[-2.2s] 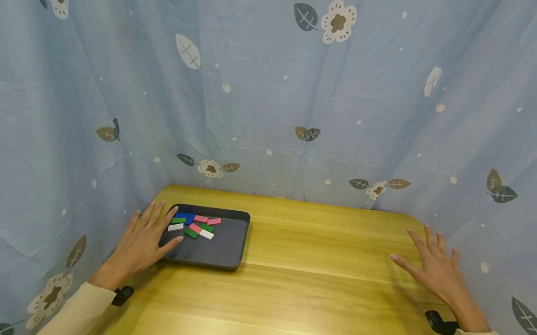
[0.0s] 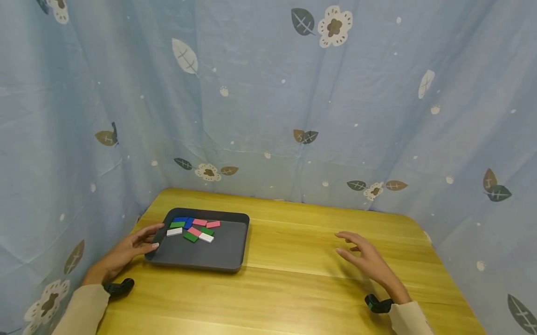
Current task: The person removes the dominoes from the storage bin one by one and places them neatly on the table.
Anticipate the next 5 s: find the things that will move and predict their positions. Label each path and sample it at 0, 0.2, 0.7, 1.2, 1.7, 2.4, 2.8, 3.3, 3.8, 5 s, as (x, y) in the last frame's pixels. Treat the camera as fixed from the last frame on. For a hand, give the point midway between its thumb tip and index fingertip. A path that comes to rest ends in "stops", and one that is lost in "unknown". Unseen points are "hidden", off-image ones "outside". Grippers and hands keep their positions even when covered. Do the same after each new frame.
right hand: (334, 242) (325, 239) (308, 236) (283, 228) (248, 225) (222, 231) (212, 236) (211, 230) (212, 240) (204, 244)

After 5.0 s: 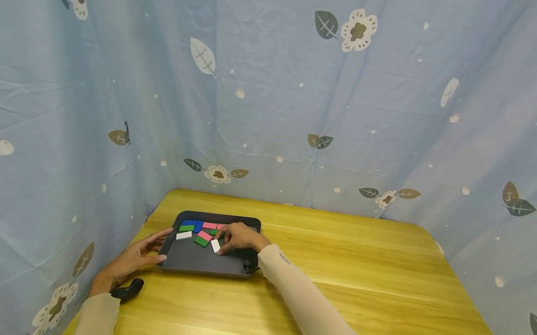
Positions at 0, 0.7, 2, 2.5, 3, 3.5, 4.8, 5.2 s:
white domino: (216, 246) (226, 235) (280, 226) (292, 229) (300, 232) stops
right hand: (213, 248) (223, 238) (277, 228) (289, 232) (297, 234) (299, 234) (292, 224) (277, 221)

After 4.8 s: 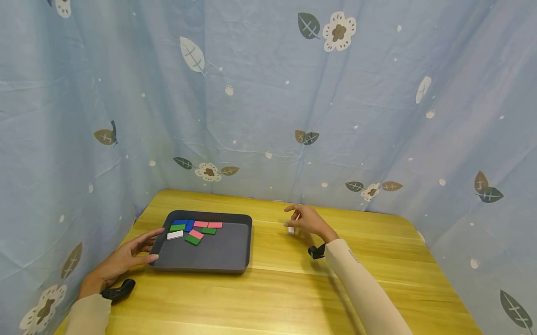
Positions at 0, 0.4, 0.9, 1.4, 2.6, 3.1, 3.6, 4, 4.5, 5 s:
right hand: (282, 218) (267, 216) (249, 218) (231, 223) (216, 230) (215, 234) (208, 233) (206, 234) (207, 235) (216, 225)

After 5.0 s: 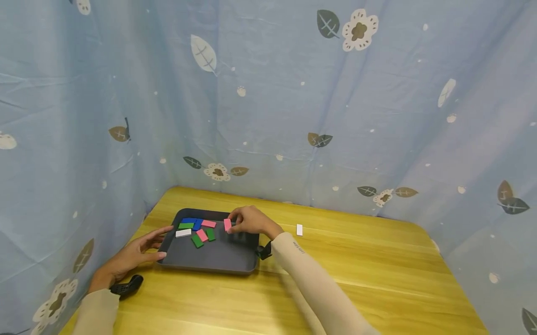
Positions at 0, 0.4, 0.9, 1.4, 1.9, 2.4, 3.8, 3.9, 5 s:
pink domino: (227, 224) (241, 222) (259, 219) (277, 219) (296, 221) (309, 225) (315, 231) stops
right hand: (225, 227) (238, 223) (256, 221) (274, 221) (294, 223) (307, 227) (312, 232) (312, 233) (294, 218)

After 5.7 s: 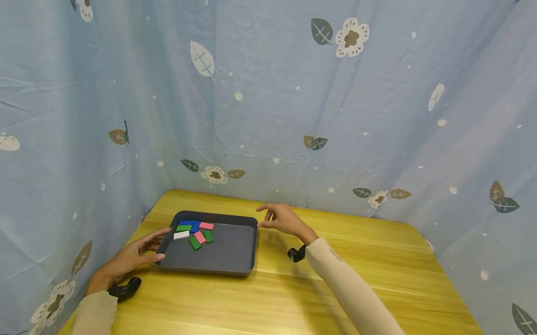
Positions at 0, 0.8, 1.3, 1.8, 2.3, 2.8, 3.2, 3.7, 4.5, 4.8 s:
green domino: (208, 236) (208, 236) (208, 236) (208, 236) (209, 237) (209, 239) (209, 240) (215, 237) (242, 225) (253, 224)
right hand: (254, 219) (217, 230) (203, 235) (198, 239) (201, 240) (207, 240) (207, 242) (213, 237) (239, 228) (250, 226)

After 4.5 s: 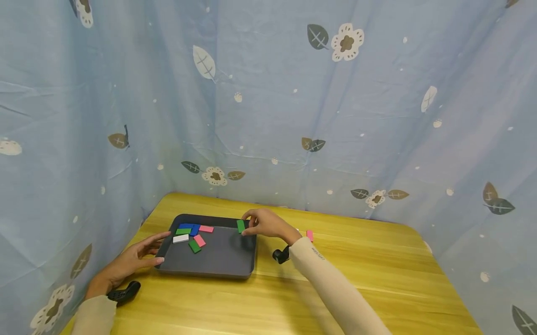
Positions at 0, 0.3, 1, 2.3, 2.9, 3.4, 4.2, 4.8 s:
green domino: (241, 225) (252, 224) (278, 223) (321, 235) (323, 238) (324, 237) (324, 239) hidden
right hand: (238, 228) (249, 226) (275, 225) (319, 237) (323, 238) (323, 238) (308, 225) (278, 216)

